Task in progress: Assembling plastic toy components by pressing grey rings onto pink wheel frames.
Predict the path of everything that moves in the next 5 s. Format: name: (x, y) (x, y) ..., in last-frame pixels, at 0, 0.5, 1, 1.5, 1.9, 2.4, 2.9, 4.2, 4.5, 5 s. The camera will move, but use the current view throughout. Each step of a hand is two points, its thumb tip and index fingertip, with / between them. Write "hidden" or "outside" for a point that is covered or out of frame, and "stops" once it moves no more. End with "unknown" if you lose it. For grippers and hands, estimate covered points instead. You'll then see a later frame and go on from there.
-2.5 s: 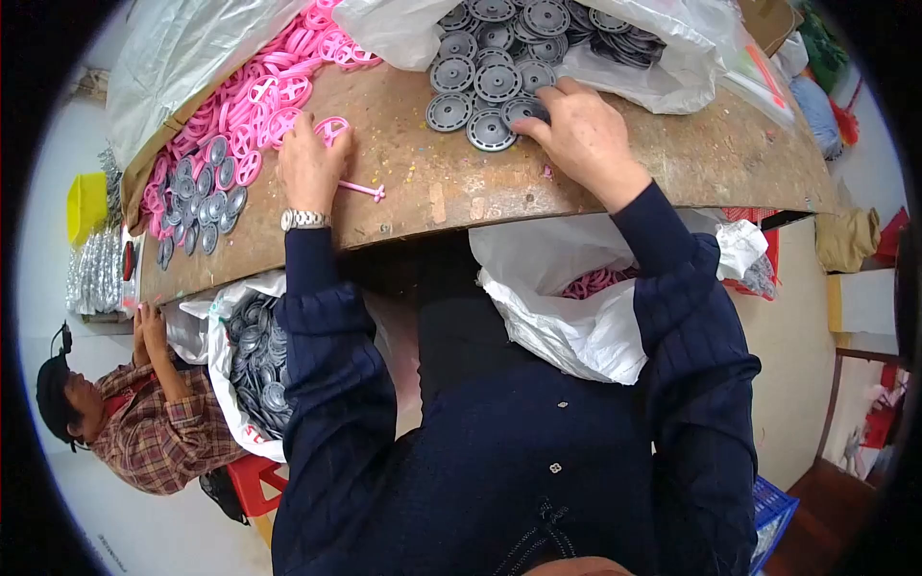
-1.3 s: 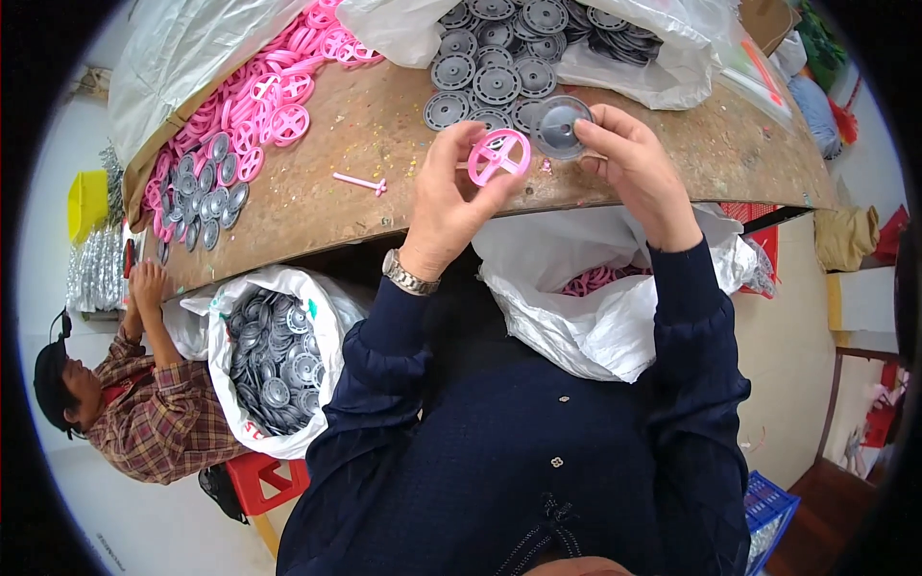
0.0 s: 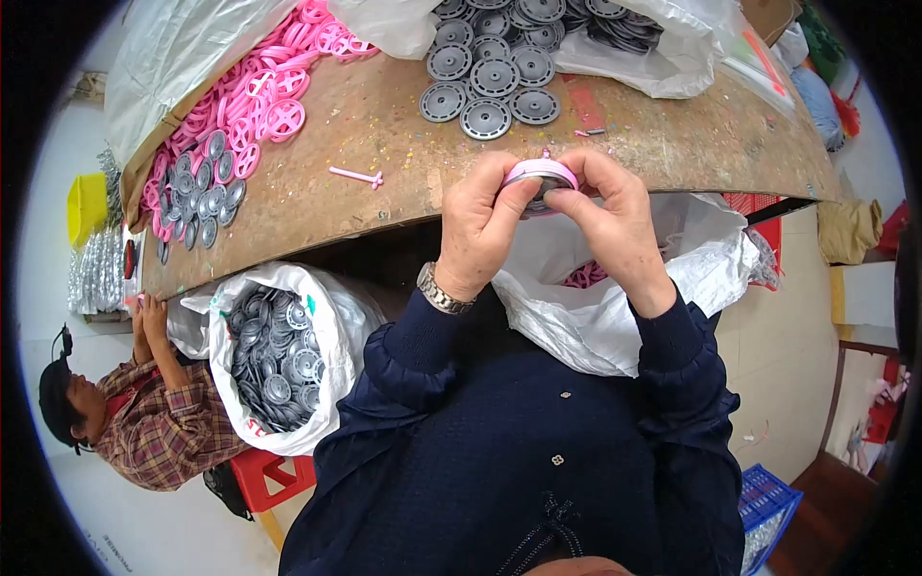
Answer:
pink wheel frame: (540, 177) (546, 182) (545, 189) (543, 185) (549, 186) (578, 199) hidden hidden hidden hidden
grey disc: (540, 192) (548, 200) (545, 207) (543, 189) (549, 191) (578, 203) hidden hidden hidden hidden
grey disc: (534, 107) (534, 107) (534, 107) (534, 107) (534, 107) (534, 107) (537, 103) (563, 141) (561, 145) (555, 151)
left hand: (531, 181)/(528, 175) (541, 188)/(541, 185) (527, 185)/(534, 189) (535, 196)/(536, 170) (545, 205)/(539, 163) (566, 221)/(559, 175) (535, 125)/(531, 112) (543, 148)/(542, 137) (413, 79)/(404, 69) (356, 27)/(348, 6)
right hand: (552, 196)/(550, 180) (560, 182)/(560, 180) (558, 191)/(556, 185) (563, 188)/(555, 172) (562, 196)/(554, 167) (595, 210)/(582, 178) (619, 256)/(614, 230) (574, 140)/(574, 126) (576, 143)/(580, 145) (573, 160)/(571, 155)

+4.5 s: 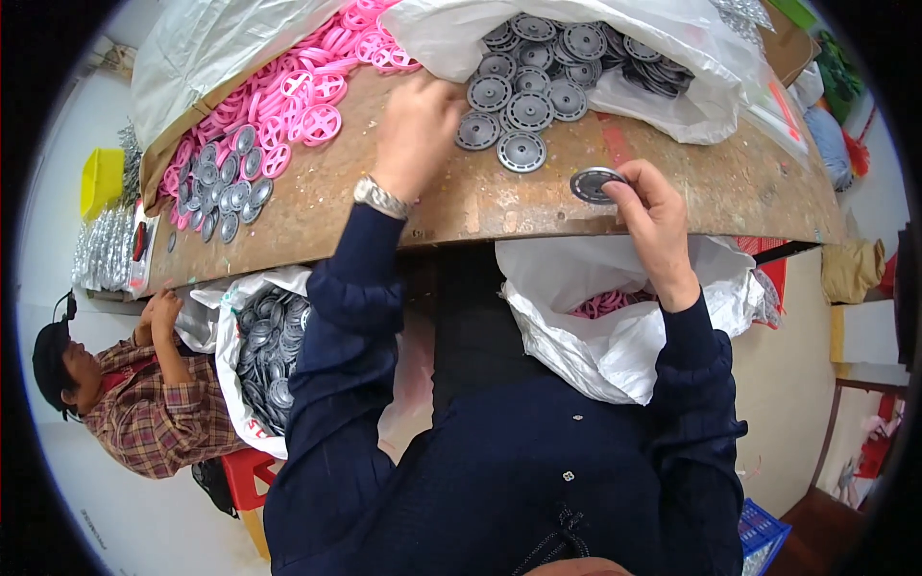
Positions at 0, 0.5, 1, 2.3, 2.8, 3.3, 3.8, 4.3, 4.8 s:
grey disc: (598, 186) (591, 192) (591, 197) (586, 195) (587, 195) (587, 193) (588, 185) (602, 177) (571, 191)
pink wheel frame: hidden hidden hidden hidden hidden (368, 165) (360, 161) (337, 140) (460, 168)
bunch of pink wheel frames: hidden (382, 6) (382, 6) (376, 120) (404, 124) (391, 128) stops
left hand: (460, 102)/(451, 91) (400, 40)/(394, 17) (420, 23)/(415, 7) (333, 90)/(308, 84) (376, 95)/(364, 84) (349, 123)/(336, 116) (353, 154)/(335, 152) (325, 135)/(317, 142) (425, 164)/(440, 157)
right hand: (609, 184)/(613, 186) (604, 200)/(603, 194) (605, 206)/(603, 200) (602, 206)/(603, 199) (600, 203)/(603, 196) (601, 198)/(600, 192) (600, 193)/(601, 189) (616, 181)/(615, 176) (596, 191)/(598, 188)

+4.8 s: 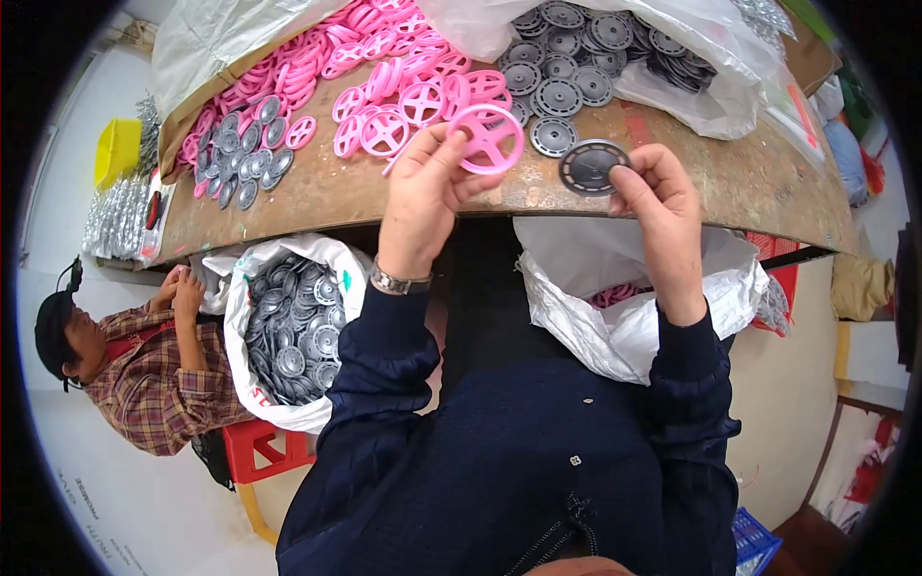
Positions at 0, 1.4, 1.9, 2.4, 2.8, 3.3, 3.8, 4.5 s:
grey disc: (594, 167) (591, 210) (600, 228) (631, 249) hidden hidden hidden hidden
pink wheel frame: (486, 140) (592, 203) (600, 218) (631, 245) hidden hidden hidden hidden
pink wheel frame: (463, 141) (463, 141) (463, 141) (463, 141) (464, 139) (486, 158) (497, 163) (555, 181)
grey disc: (553, 135) (553, 135) (553, 135) (553, 135) (553, 135) (554, 136) (555, 124) (560, 183)
left hand: (451, 134)/(466, 128) (587, 225)/(582, 190) (588, 244)/(590, 198) (550, 204)/(534, 152) (491, 156)/(444, 113) (487, 171)/(478, 124) (486, 161)/(482, 141) (542, 185)/(543, 158)
right hand: (618, 169)/(620, 167) (608, 211)/(605, 199) (604, 229)/(599, 215) (637, 255)/(635, 235) (639, 265)/(640, 242) (553, 142)/(585, 129) (565, 130)/(584, 128) (579, 177)/(586, 168)

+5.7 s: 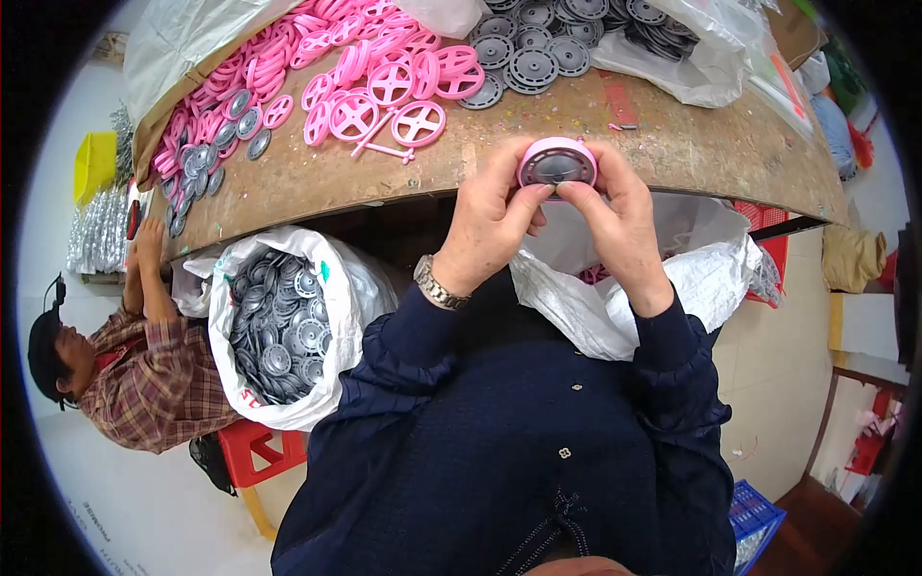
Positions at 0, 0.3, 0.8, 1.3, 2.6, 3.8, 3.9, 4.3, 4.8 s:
pink wheel frame: (558, 164) (586, 200) hidden hidden hidden hidden hidden hidden hidden
grey disc: (558, 170) (586, 206) hidden hidden hidden hidden hidden hidden hidden
pink wheel frame: (418, 124) (418, 124) (423, 123) (471, 133) (534, 160) (560, 175) (565, 170) (567, 168) (622, 273)
grey disc: (533, 68) (533, 68) (533, 68) (533, 65) (540, 148) (560, 183) (565, 174) (566, 174) (622, 275)
left hand: (544, 190)/(539, 150) (497, 166)/(480, 121) (449, 136)/(412, 103) (487, 157)/(451, 98) (546, 184)/(512, 109) (553, 183)/(554, 164) (557, 190)/(555, 155) (556, 194)/(552, 142) (475, 118)/(447, 81)
right hand: (564, 185)/(563, 156) (604, 215)/(602, 190) (617, 213)/(616, 193) (536, 77)/(533, 51) (563, 133)/(564, 138) (572, 171)/(567, 162) (578, 165)/(574, 154) (575, 187)/(574, 150) (652, 257)/(646, 230)

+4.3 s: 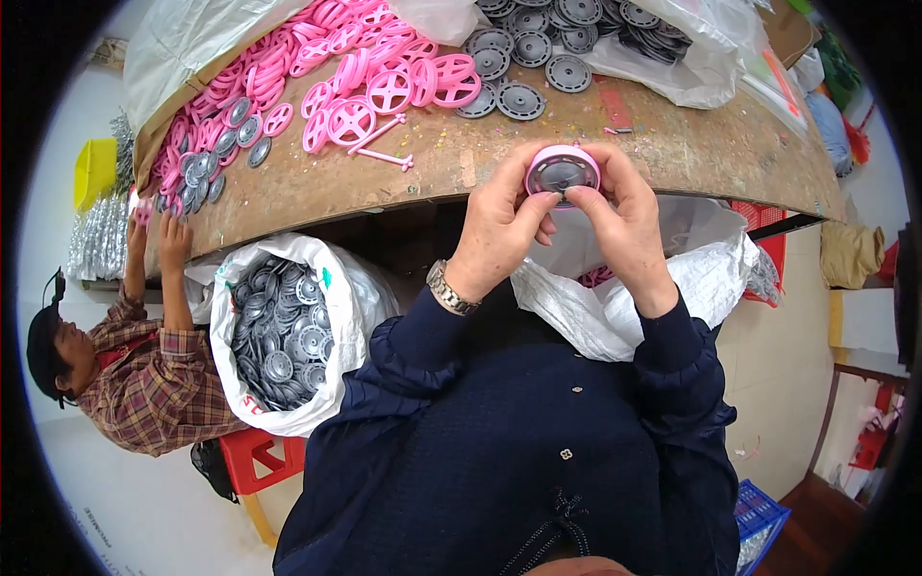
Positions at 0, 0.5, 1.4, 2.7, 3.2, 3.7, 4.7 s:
pink wheel frame: (562, 173) (619, 276) hidden hidden hidden hidden hidden
grey disc: (562, 179) (619, 277) hidden hidden hidden hidden hidden
pink wheel frame: (422, 81) (422, 81) (415, 79) (482, 133) (524, 146) (547, 165) (553, 161)
grey disc: (519, 101) (519, 101) (518, 91) (547, 114) (528, 150) (546, 177) (553, 165)
left hand: (552, 198)/(548, 147) (472, 125)/(444, 89) (411, 71)/(402, 69) (461, 126)/(474, 121) (511, 153)/(517, 130) (540, 181)/(536, 152) (542, 183)/(534, 132)
right hand: (571, 191)/(570, 154) (649, 258)/(643, 232) (522, 113)/(534, 101) (572, 117)/(573, 120) (552, 146)/(562, 136) (562, 165)/(560, 153) (563, 173)/(567, 152)

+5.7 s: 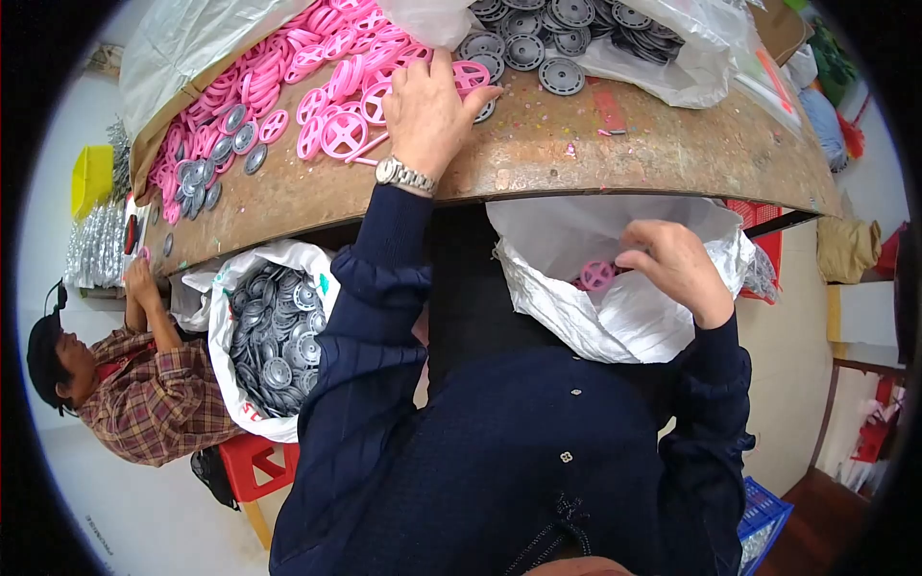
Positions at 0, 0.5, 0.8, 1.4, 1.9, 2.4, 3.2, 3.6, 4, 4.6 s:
pink wheel frame: (465, 79) (493, 101) (511, 138) (515, 144) (513, 143) (531, 160) (551, 174) (554, 184) (555, 186) (617, 251)
grey disc: (560, 76) (560, 76) (559, 77) (557, 84) (556, 86) (537, 149) (553, 184) (554, 193) (555, 199) (618, 257)
left hand: (497, 93)/(447, 53) (514, 121)/(470, 58) (530, 169)/(491, 93) (531, 175)/(492, 97) (530, 173)/(486, 96) (545, 191)/(512, 101) (543, 179)/(546, 157) (545, 171)/(552, 171) (550, 182)/(553, 188) (497, 116)/(461, 77)
right hand: (629, 254)/(635, 239) (574, 82)/(588, 66) (554, 74)/(581, 61) (550, 84)/(573, 71) (551, 85)/(573, 72) (544, 139)/(559, 142) (565, 176)/(560, 157) (563, 184)/(560, 168) (565, 198)/(563, 186) (628, 252)/(630, 234)

